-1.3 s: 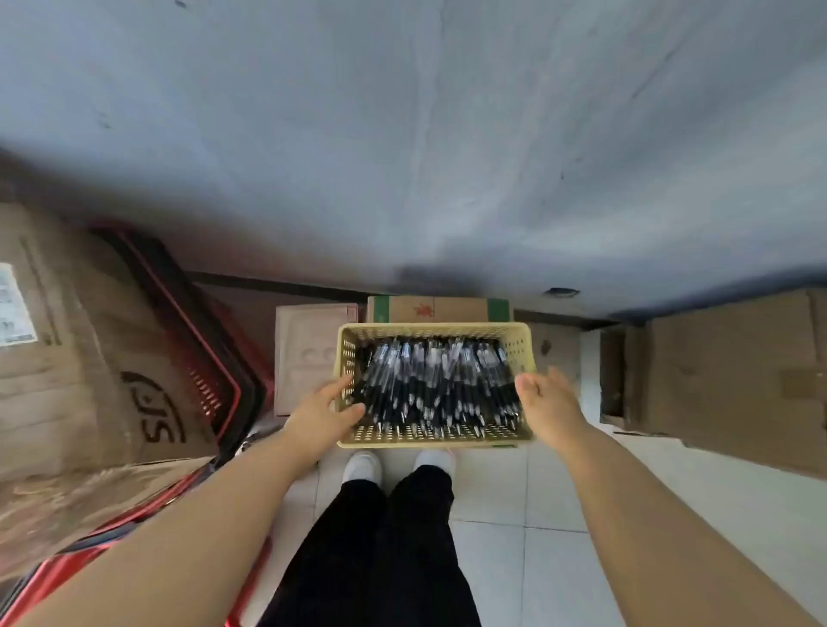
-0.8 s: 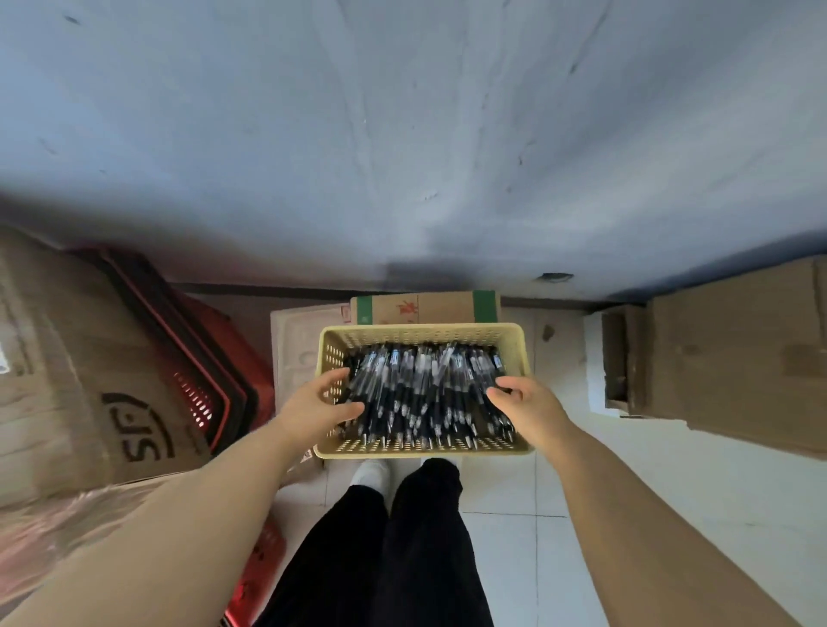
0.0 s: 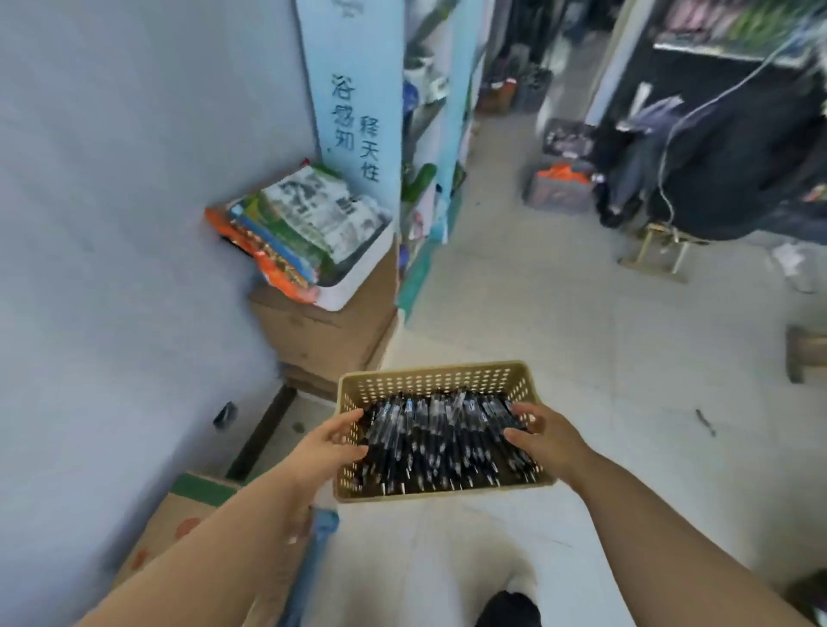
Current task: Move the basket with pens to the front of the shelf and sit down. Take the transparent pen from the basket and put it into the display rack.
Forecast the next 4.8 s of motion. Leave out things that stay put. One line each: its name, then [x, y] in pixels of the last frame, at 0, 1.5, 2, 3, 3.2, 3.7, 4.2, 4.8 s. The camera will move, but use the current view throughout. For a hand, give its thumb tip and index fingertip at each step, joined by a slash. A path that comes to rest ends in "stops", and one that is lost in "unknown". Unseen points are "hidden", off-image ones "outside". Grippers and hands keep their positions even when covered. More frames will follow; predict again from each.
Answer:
yellow basket of pens: [442, 430] outside outside outside outside outside outside outside
left hand: [367, 452]/[365, 410] outside outside outside outside outside outside outside
right hand: [502, 432]/[508, 408] outside outside outside outside outside outside outside

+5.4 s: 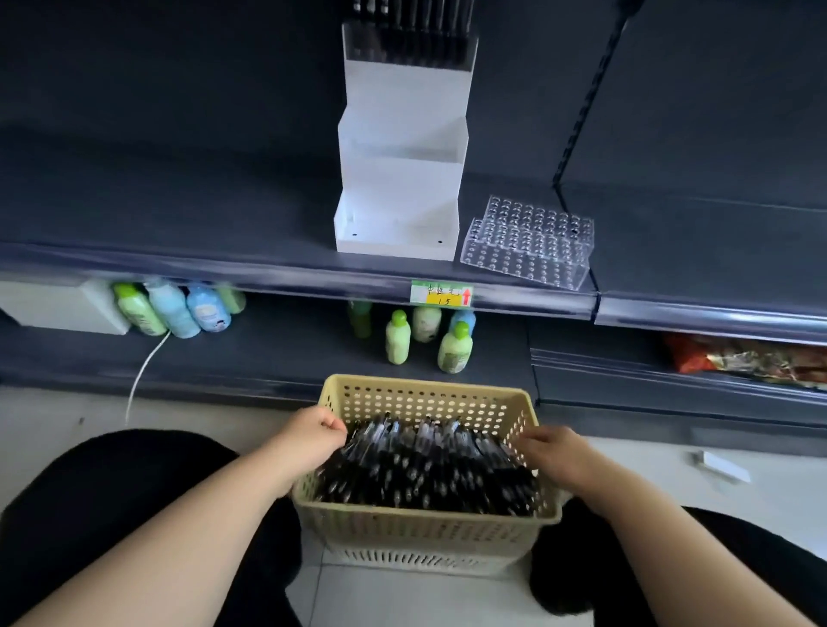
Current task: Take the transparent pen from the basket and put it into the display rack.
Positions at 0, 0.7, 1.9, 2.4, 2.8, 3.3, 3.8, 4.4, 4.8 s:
yellow basket of pens: [426, 459] [430, 419] [423, 426] stops
transparent black pen: hidden hidden hidden hidden hidden hidden hidden [634, 180] [601, 213]
transparent black pen: hidden hidden hidden hidden hidden [435, 392] [420, 371] [480, 172] [497, 184]
left hand: [337, 441]/[347, 439] [366, 404]/[372, 403] [356, 402]/[365, 400] [415, 399]/[414, 395] [435, 411]/[413, 409] [429, 407]/[416, 416] [421, 391]/[417, 393] [487, 194]/[483, 186] [489, 212]/[493, 197]
right hand: [513, 444]/[515, 463] [496, 418]/[498, 418] [491, 420]/[510, 432] [475, 401]/[477, 402] [437, 400]/[458, 415] [436, 406]/[452, 411] [444, 409]/[458, 415] [607, 203]/[609, 209] [581, 228]/[582, 234]

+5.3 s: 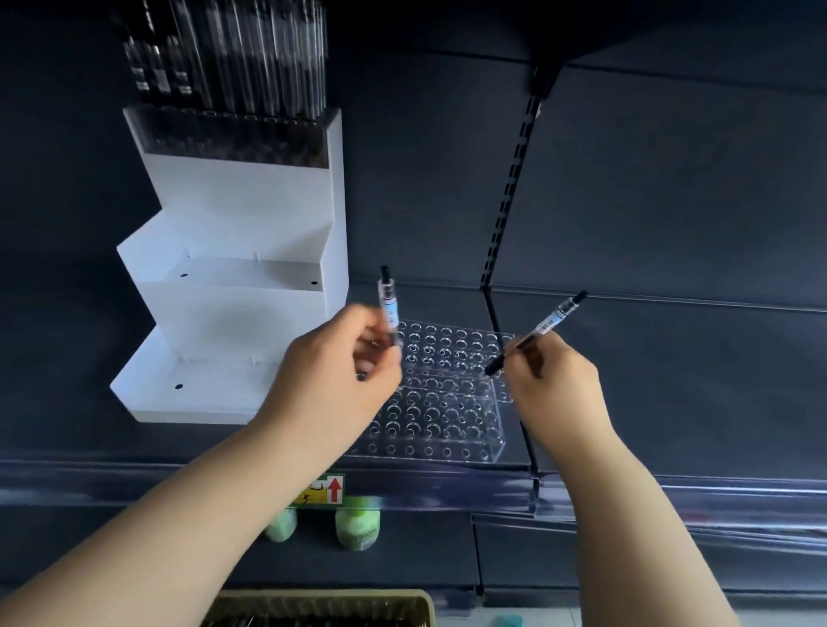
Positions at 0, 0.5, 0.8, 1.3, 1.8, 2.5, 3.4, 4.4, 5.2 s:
transparent black pen: [536, 332] [493, 353] stops
transparent black pen: [389, 314] [467, 322] [490, 338] [497, 352] [500, 364] stops
transparent black pen: hidden hidden hidden hidden hidden hidden hidden [408, 573] [514, 363]
transparent black pen: hidden hidden hidden hidden hidden hidden hidden outside [422, 374]
left hand: [399, 354]/[398, 338] [472, 346]/[474, 330] [485, 361]/[491, 339] [493, 386]/[495, 376] [449, 410]/[453, 375] outside outside outside [441, 435]/[444, 420]
right hand: [511, 349]/[510, 363] [486, 367]/[485, 370] [487, 372]/[486, 370] [504, 371]/[493, 358] [495, 423]/[491, 407] outside outside [383, 586]/[392, 579] [499, 372]/[504, 375]

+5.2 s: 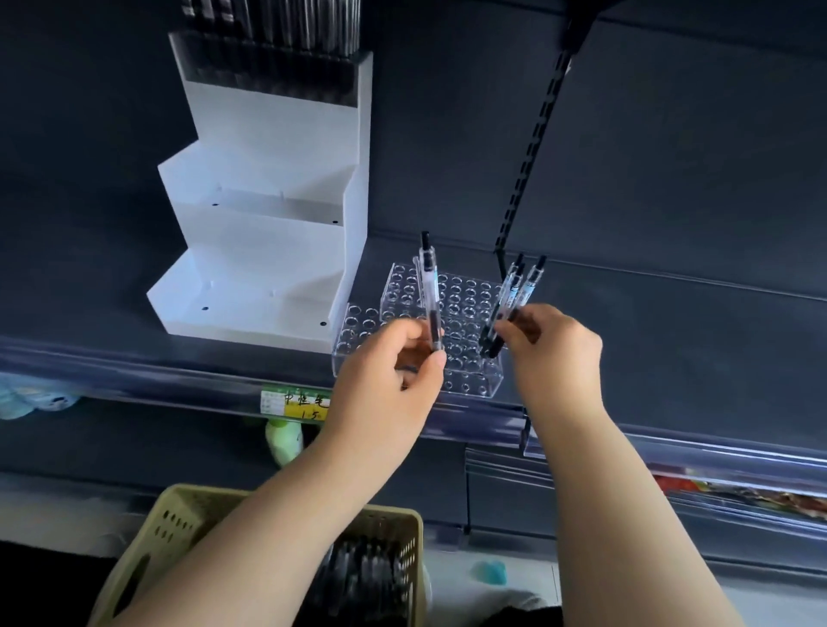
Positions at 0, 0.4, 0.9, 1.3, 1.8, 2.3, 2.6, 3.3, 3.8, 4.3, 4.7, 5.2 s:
transparent black pen: [518, 305] [506, 322] stops
transparent black pen: [430, 292] [444, 290] [531, 305] [514, 329] [501, 338] stops
transparent black pen: hidden hidden hidden hidden hidden hidden hidden hidden hidden hidden [295, 543] [318, 496]
transparent black pen: hidden hidden hidden hidden hidden hidden hidden hidden hidden hidden [270, 557] [279, 519]
left hand: [443, 354]/[446, 340] [452, 346]/[453, 321] [504, 348]/[513, 331] [496, 362]/[492, 349] [488, 355]/[475, 325] [292, 474]/[300, 431] [204, 581]/[214, 554] [250, 579]/[242, 577] [275, 574]/[258, 558] [260, 588]/[253, 609] [270, 585]/[251, 613] [271, 568]/[276, 541]
right hand: [502, 313]/[508, 318] [486, 330]/[495, 351] [513, 341]/[521, 347] [512, 351]/[511, 358] [507, 370]/[516, 372] [384, 492]/[391, 477] [312, 615]/[325, 604] [285, 591]/[312, 586] [282, 580]/[307, 590] [283, 574]/[313, 583] [278, 583]/[276, 614] [292, 518]/[303, 521]

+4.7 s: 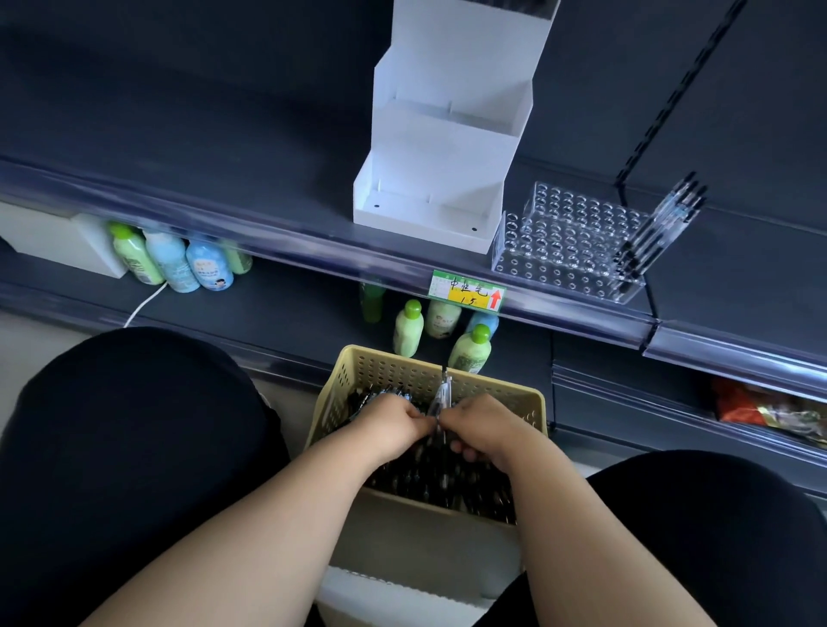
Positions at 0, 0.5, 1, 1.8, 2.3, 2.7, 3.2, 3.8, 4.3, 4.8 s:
transparent black pen: [447, 398] [478, 361] [675, 177] [666, 182] [644, 200] [642, 201] [642, 208] stops
transparent black pen: [439, 399] [453, 371] [550, 199] [566, 168] [564, 161] [560, 160] [576, 168] [660, 192] [659, 208] [646, 212]
left hand: [439, 418]/[428, 433] [451, 402]/[448, 387] [554, 239]/[553, 215] [567, 194]/[581, 166] [566, 188]/[578, 159] [561, 186]/[576, 150] [581, 189]/[595, 152] [658, 211]/[661, 195] [646, 228]/[642, 218] [636, 233]/[636, 228]
right hand: [442, 419]/[446, 437] [467, 369]/[473, 374] [703, 140]/[694, 161] [682, 148]/[677, 147] [669, 161]/[670, 146] [681, 166]/[662, 161] [686, 171]/[676, 167] [690, 164]/[679, 159] [699, 169]/[686, 165] [705, 170]/[690, 168]

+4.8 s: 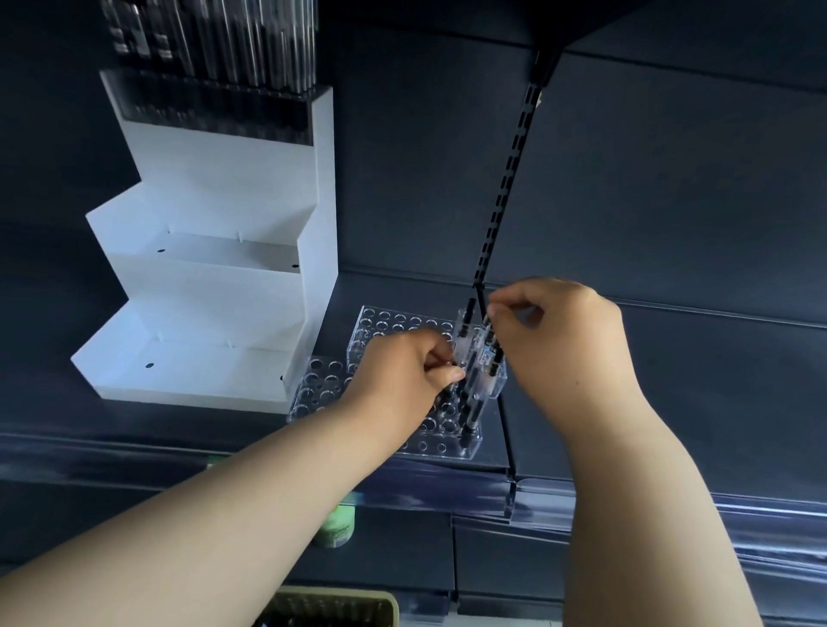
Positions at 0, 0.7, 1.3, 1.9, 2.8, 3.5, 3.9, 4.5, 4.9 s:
transparent black pen: hidden hidden hidden hidden outside outside [252, 600] [396, 379] [464, 325]
transparent black pen: hidden hidden hidden hidden hidden outside outside [299, 367] [318, 322]
left hand: [461, 368]/[455, 366] [281, 470]/[289, 420] outside outside outside outside outside [295, 435]/[295, 409] [333, 371]/[344, 345]
right hand: [499, 303]/[484, 301] [377, 436]/[373, 404] outside outside outside outside outside/[225, 596] [386, 338]/[412, 354] [483, 269]/[483, 288]

